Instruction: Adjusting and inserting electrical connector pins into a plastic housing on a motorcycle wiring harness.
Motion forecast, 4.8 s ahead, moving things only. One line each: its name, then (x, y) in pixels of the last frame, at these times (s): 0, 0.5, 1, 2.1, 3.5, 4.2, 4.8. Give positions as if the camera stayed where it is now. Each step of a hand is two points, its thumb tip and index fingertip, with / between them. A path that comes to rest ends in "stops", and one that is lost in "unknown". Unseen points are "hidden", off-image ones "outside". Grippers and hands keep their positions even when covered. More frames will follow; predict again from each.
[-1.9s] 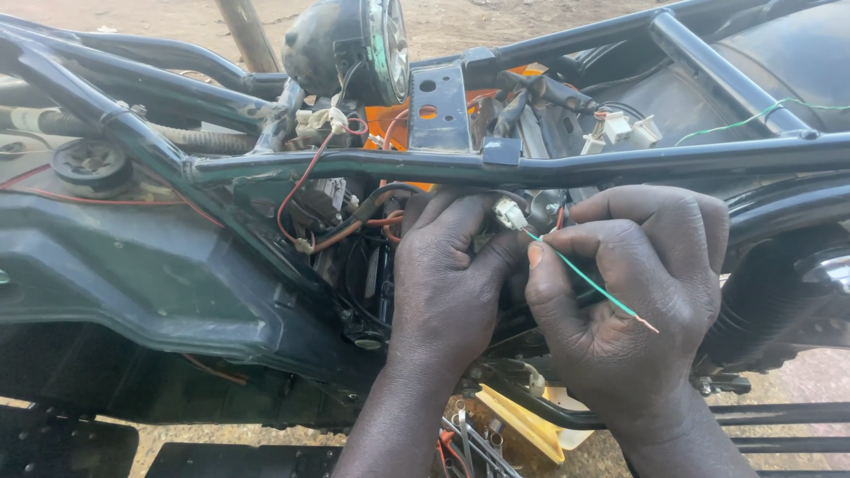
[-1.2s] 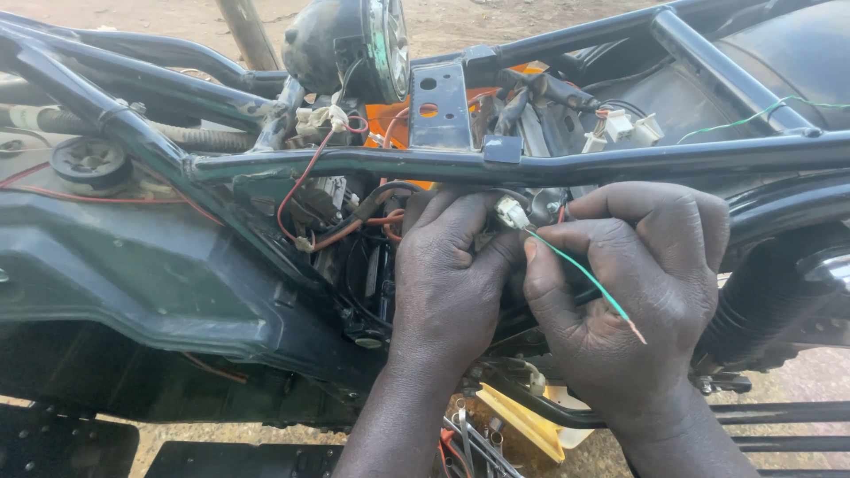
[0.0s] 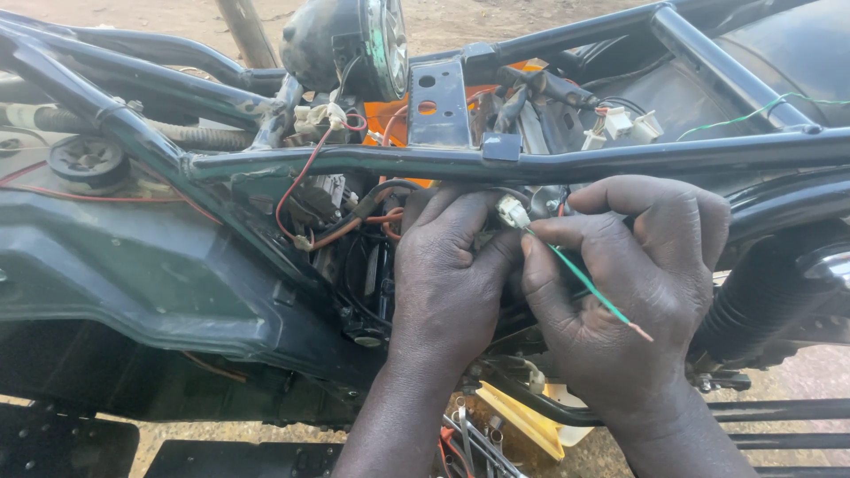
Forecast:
short green wire with stripped end: (590, 285) (586, 282) (588, 280) (583, 283) (582, 284) (575, 282) (577, 274)
right hand: (531, 229)/(536, 235) (534, 233)/(537, 230) (536, 228)/(537, 237) (528, 233)/(539, 228) (518, 232)/(549, 251) (527, 222)/(563, 267) (533, 229)/(553, 263)

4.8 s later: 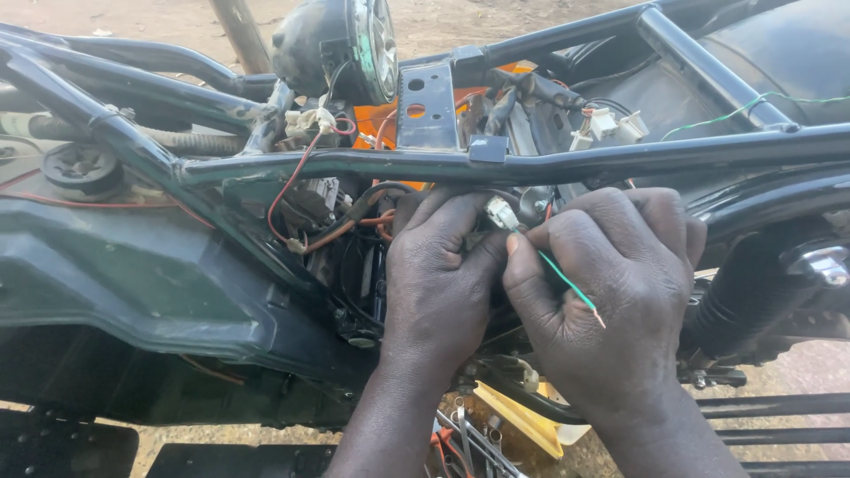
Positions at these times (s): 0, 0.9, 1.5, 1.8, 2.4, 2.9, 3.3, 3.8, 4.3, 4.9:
short green wire with stripped end: (562, 275) (566, 288) (562, 284) (557, 289) (568, 286) (593, 298) (576, 287) (561, 281) (560, 282) (583, 286)
right hand: (519, 230)/(539, 264) (516, 228)/(544, 267) (519, 238)/(536, 257) (510, 239)/(539, 261) (517, 231)/(544, 265) (540, 237)/(549, 260) (521, 234)/(536, 255) (500, 232)/(535, 261) (514, 240)/(531, 249) (530, 236)/(546, 253)

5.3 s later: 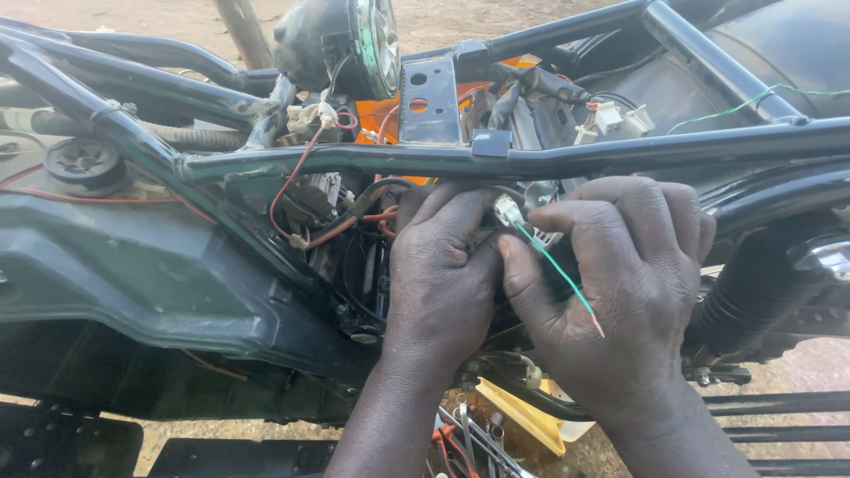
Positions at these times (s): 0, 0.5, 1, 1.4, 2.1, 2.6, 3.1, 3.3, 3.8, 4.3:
short green wire with stripped end: (566, 276) (575, 274) (587, 276) (569, 274) (566, 273) (570, 273) (599, 279) (596, 277) (572, 272) (575, 268)
right hand: (514, 233)/(537, 231) (530, 230)/(541, 241) (539, 231)/(552, 244) (530, 228)/(536, 234) (525, 229)/(530, 239) (518, 228)/(535, 237) (556, 237)/(564, 245) (553, 231)/(560, 243) (523, 229)/(540, 224) (527, 225)/(537, 233)

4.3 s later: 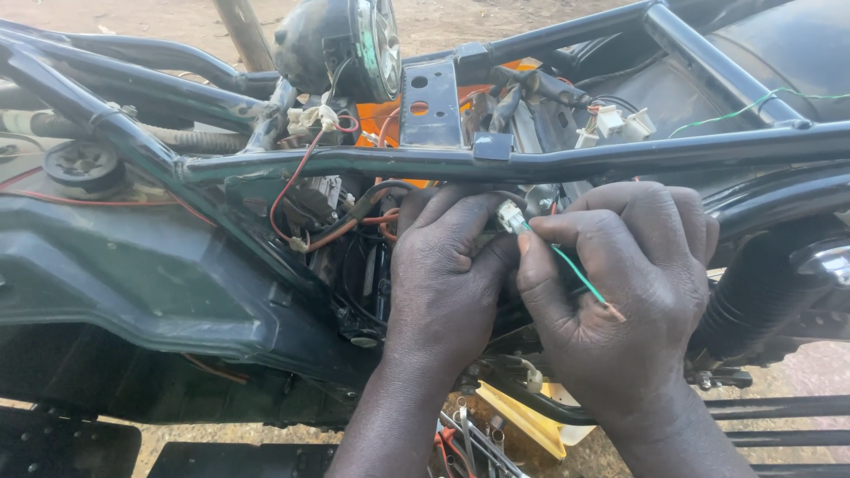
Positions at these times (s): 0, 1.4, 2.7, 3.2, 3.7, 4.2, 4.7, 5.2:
short green wire with stripped end: (576, 271) (579, 268) (597, 279) (593, 279) (592, 277) (573, 268) (568, 273) (597, 283)
right hand: (528, 228)/(538, 236) (532, 225)/(549, 247) (555, 233)/(558, 239) (553, 237)/(558, 243) (554, 236)/(561, 243) (528, 229)/(543, 247) (522, 228)/(535, 228) (551, 237)/(556, 242)

